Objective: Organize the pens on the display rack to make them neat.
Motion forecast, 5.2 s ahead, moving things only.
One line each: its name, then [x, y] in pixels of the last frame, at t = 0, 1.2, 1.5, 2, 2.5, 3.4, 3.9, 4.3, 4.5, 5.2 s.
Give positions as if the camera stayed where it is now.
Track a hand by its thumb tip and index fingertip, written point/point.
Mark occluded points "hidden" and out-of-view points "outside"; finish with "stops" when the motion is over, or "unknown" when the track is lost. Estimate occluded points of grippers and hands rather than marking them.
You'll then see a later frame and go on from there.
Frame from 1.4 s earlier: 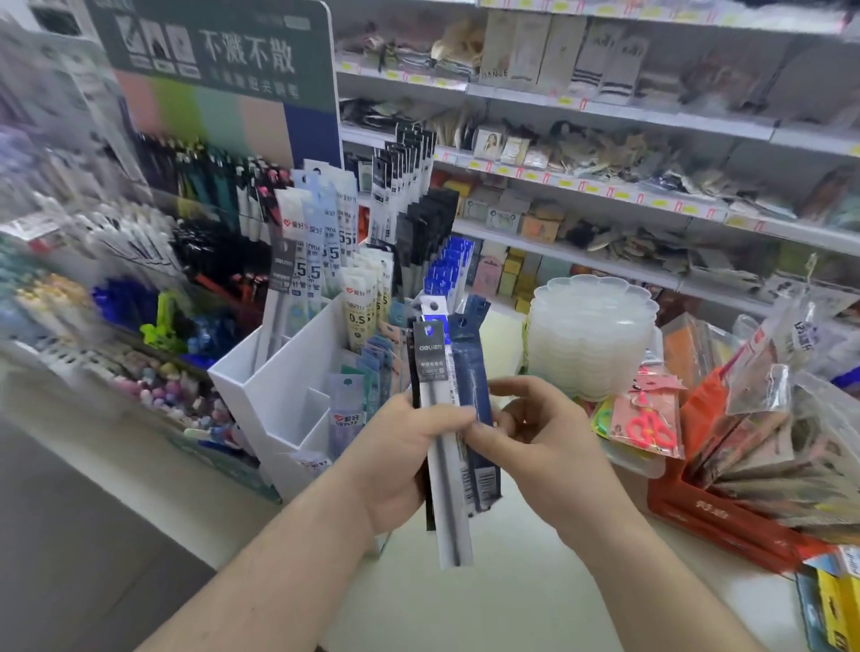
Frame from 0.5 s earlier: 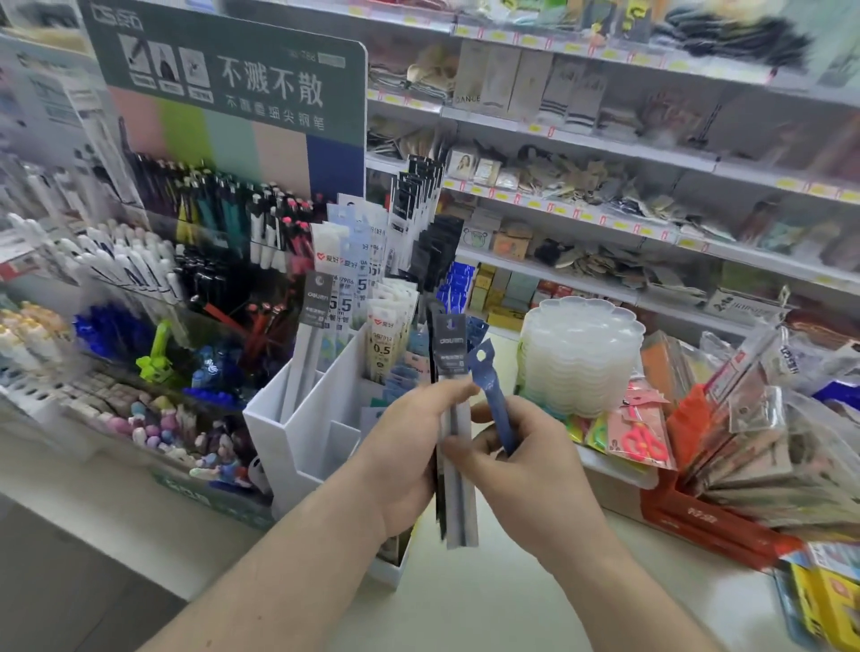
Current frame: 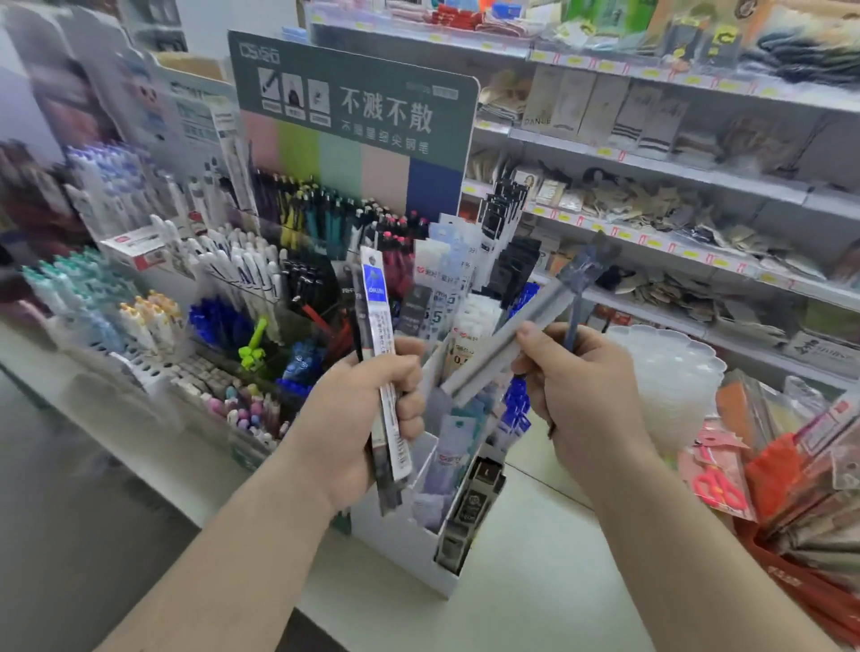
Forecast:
gray pen refill pack: [517, 329] [394, 334] stops
dark blue pen refill pack: [571, 336] [517, 394] [629, 439] [639, 442] [755, 429] [517, 426] [567, 426] [559, 424] [544, 432] [643, 454]
white refill pack with blue top: [384, 363] [438, 447] [550, 469] [551, 442] [666, 430] [504, 422] [530, 425] [526, 422] [525, 424] [595, 451]
white 0.5 pen refill pack: hidden [423, 399] [478, 440] [493, 421] [504, 409] [507, 446] [489, 442] [491, 443] [491, 446] [549, 381]
bunch of black pen refill packs: [370, 383] [396, 458] [446, 471] [464, 451] [485, 436] [494, 471] [475, 466] [477, 469] [477, 472] [539, 385]
left hand: [413, 362]/[423, 352] [454, 440]/[482, 431] [487, 453]/[510, 454] [538, 494]/[526, 466] [534, 429]/[541, 428] [530, 450]/[542, 447] [512, 450]/[522, 445] [513, 455]/[526, 449] [512, 457]/[525, 451] [518, 425]/[546, 422]
right hand: [518, 321]/[520, 347] [440, 420]/[455, 427] [550, 437]/[548, 437] [564, 434]/[596, 436] [708, 404]/[711, 437] [514, 426]/[522, 435] [548, 427]/[562, 445] [548, 421]/[559, 438] [548, 433]/[543, 431] [605, 445]/[611, 461]

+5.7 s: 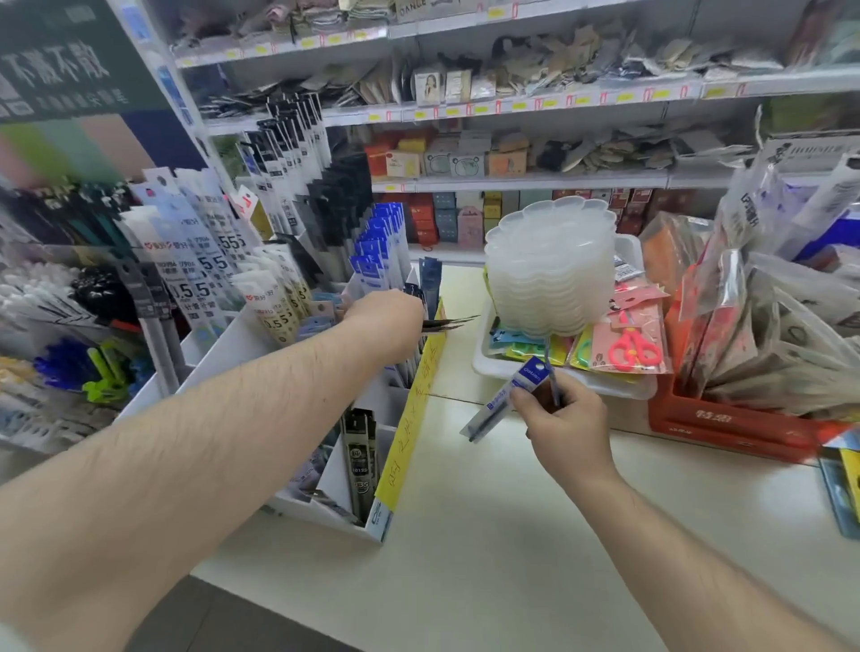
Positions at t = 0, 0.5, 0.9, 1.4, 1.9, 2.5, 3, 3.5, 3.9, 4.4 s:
dark blue pen refill pack: [554, 387] [566, 393] [585, 400] [556, 378] [473, 358] [427, 369] [517, 394] [559, 385] [571, 379] [544, 381]
white refill pack with blue top: [504, 399] [520, 404] [535, 409] [505, 381] [438, 357] [408, 362] [400, 365] [391, 368] stops
white 0.5 pen refill pack: hidden hidden hidden [394, 315] [387, 340] [372, 343] [410, 340] [478, 406] [544, 401] [529, 409]
bunch of black pen refill packs: [437, 324] [435, 352] [438, 359] [370, 358] [365, 365] [379, 378] [395, 394] [440, 433] [448, 439] [433, 445]
left hand: [390, 331]/[401, 328] [394, 343]/[402, 340] [391, 360]/[400, 351] [415, 328]/[422, 333] [390, 353]/[409, 354] [404, 303]/[404, 307] [440, 345]/[446, 352] [482, 426]/[500, 408] [476, 437]/[490, 416] [448, 428]/[479, 435]
right hand: [513, 388]/[529, 402] [525, 396]/[547, 419] [536, 397]/[552, 416] [509, 374]/[513, 383] [444, 354]/[443, 358] [406, 370]/[410, 377] [510, 366]/[459, 383] [495, 385]/[507, 383] [525, 385]/[522, 382] [486, 399]/[487, 403]

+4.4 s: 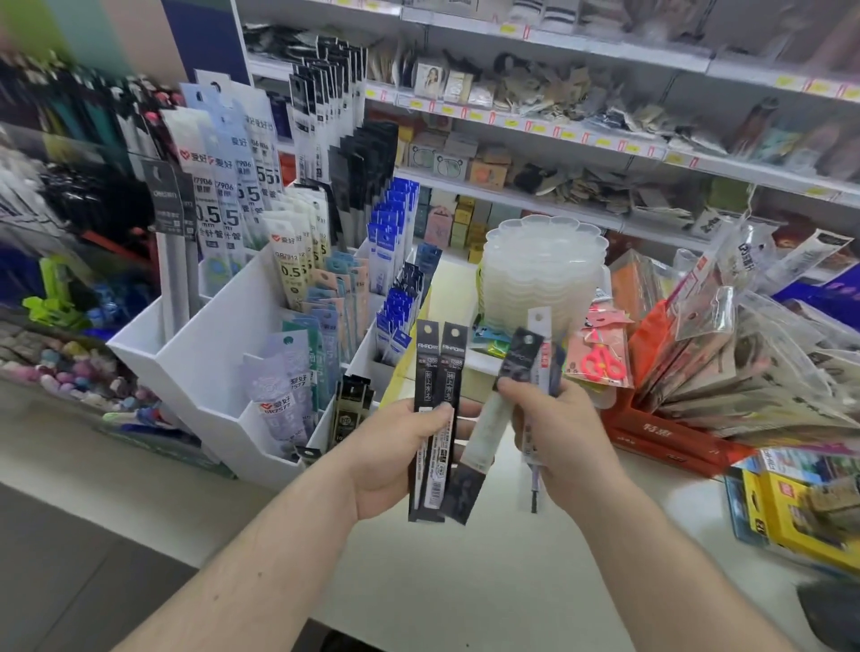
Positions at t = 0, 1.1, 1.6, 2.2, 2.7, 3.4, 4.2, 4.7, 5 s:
dark blue pen refill pack: [556, 372] [568, 373] [531, 363] [484, 323] [455, 270] [384, 151] [446, 197] [534, 290] [512, 276]
white 0.5 pen refill pack: [537, 397] [538, 380] [509, 365] [462, 332] [442, 311] [371, 137] [426, 229] [455, 272] [456, 274]
bunch of black pen refill packs: [438, 419] [466, 415] [458, 406] [412, 365] [386, 361] [352, 197] [336, 195] stops
left hand: [453, 406]/[484, 415] [449, 380]/[462, 386] [447, 366]/[482, 390] [424, 352]/[438, 377] [417, 323]/[421, 352] [320, 245]/[324, 230] [389, 288]/[391, 280] [441, 351]/[432, 328] [432, 362]/[424, 333]
right hand: [496, 382]/[500, 385] [499, 370]/[497, 364] [472, 358]/[472, 358] [416, 337]/[424, 341] [394, 302]/[402, 318] [350, 163]/[367, 190] [394, 206]/[393, 226] [493, 247]/[471, 283] [450, 275]/[473, 292]

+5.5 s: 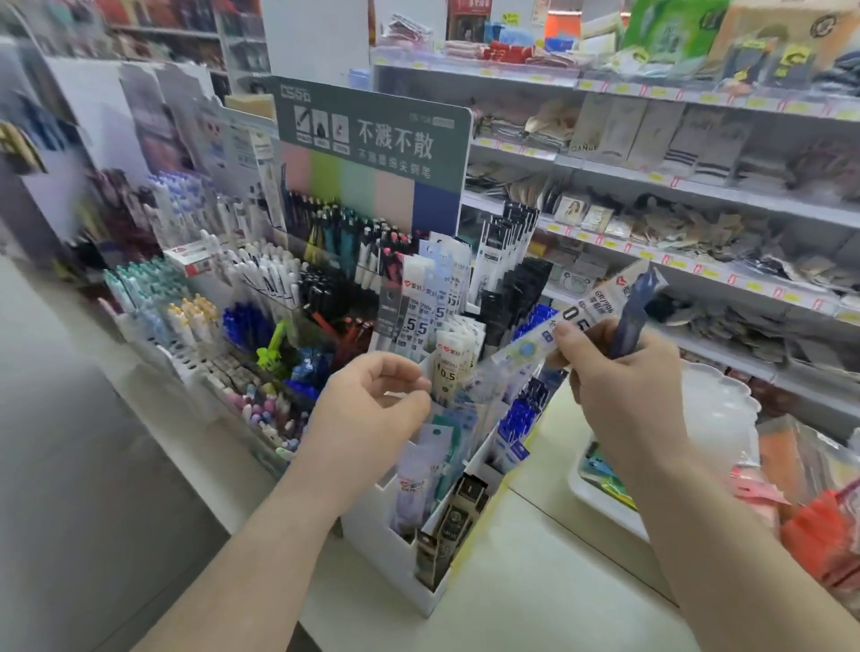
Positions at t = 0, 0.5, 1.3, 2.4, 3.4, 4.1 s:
dark blue pen refill pack: [629, 323] [477, 284] [484, 367] [637, 454] [586, 420] [549, 379]
white 0.5 pen refill pack: [558, 332] [449, 289] [413, 314] stops
left hand: [426, 395]/[429, 371] [393, 358]/[365, 303] [511, 367]/[502, 356] [592, 501]/[595, 506] [541, 433]/[540, 434] [536, 436]/[536, 417]
right hand: [557, 318]/[561, 355] [432, 291]/[445, 319] [488, 419]/[485, 358] [625, 441]/[618, 445] [614, 397]/[619, 413] [550, 385]/[547, 403]

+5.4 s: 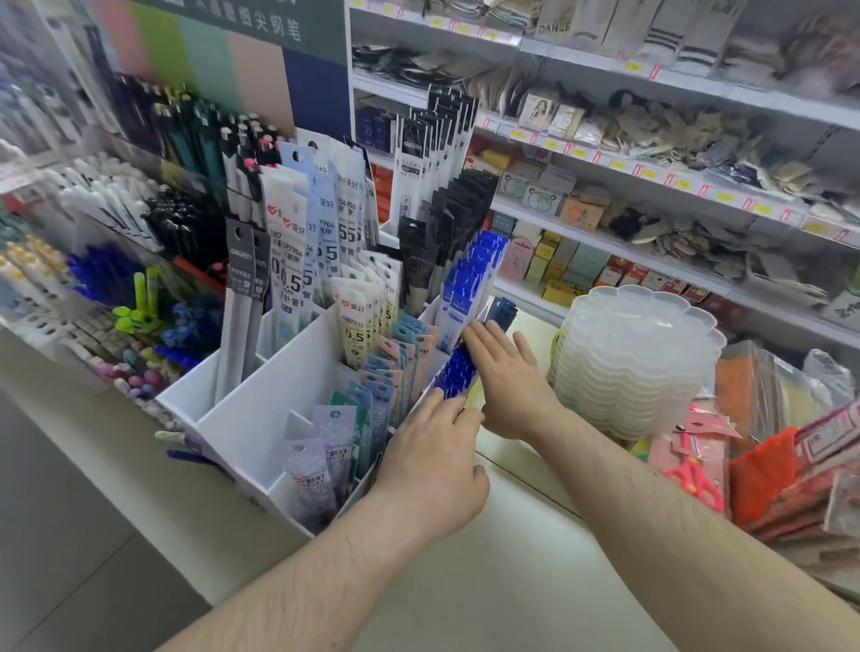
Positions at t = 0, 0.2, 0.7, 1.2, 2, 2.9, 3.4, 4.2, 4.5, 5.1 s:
bunch of pastel blue refill packs: [396, 366] [396, 366] [396, 366] [396, 366] [396, 366] [396, 366] [396, 366] [396, 366] [388, 367] [405, 350]
left hand: [483, 449]/[485, 395] [460, 476]/[470, 423] [422, 522]/[438, 469] [383, 545]/[406, 510] [312, 548]/[341, 530] [352, 544]/[367, 484] [298, 551]/[321, 512] [339, 430]/[339, 378] [354, 430]/[349, 370] [417, 360]/[379, 337]
right hand: [470, 397]/[467, 318] [464, 414]/[461, 328] [478, 413]/[486, 349] [443, 412]/[446, 424] [426, 526]/[410, 451] [382, 532]/[395, 480] [403, 555]/[407, 432] [363, 425]/[355, 411] [421, 402]/[404, 346] [415, 340]/[404, 338]

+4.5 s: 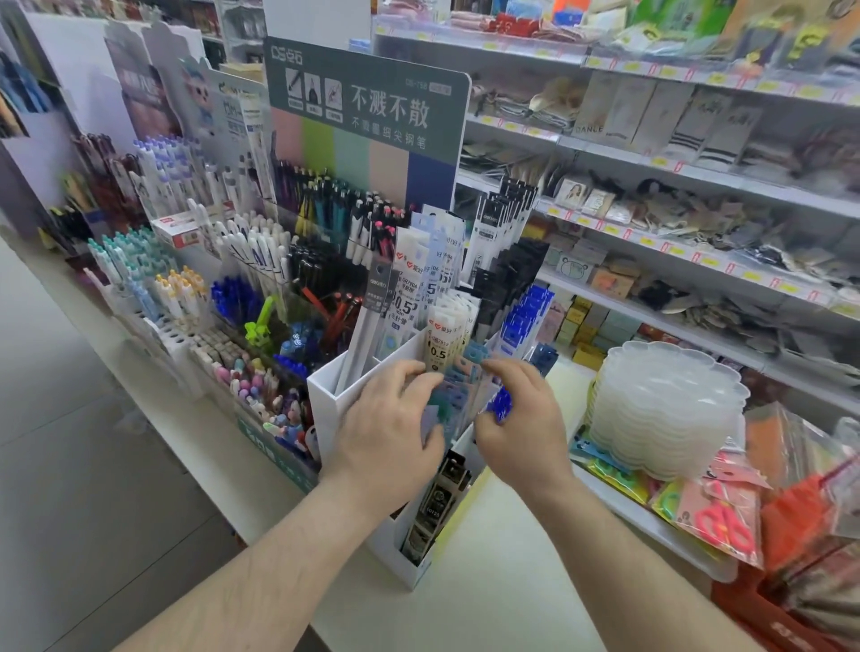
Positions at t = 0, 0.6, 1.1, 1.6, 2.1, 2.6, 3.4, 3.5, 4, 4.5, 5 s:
bunch of pastel blue refill packs: [460, 383] [471, 372] [464, 374] [464, 376] [462, 380] [471, 374] [469, 372] [469, 372] [479, 377] [471, 377] [470, 374]
left hand: [436, 425]/[435, 378] [485, 378]/[455, 358] [460, 394]/[454, 383] [452, 399]/[450, 386] [459, 401]/[455, 363] [469, 398]/[471, 361] [462, 401]/[460, 380] [461, 401]/[459, 383] [469, 400]/[475, 348] [457, 413]/[458, 376] [456, 410]/[466, 366]
right hand: [487, 411]/[476, 365] [483, 363]/[476, 360] [470, 384]/[468, 383] [464, 392]/[459, 388] [460, 404]/[450, 404] [474, 403]/[461, 387] [463, 383]/[459, 384] [464, 388]/[460, 392] [492, 381]/[497, 380] [473, 387]/[469, 383] [483, 374]/[479, 361]

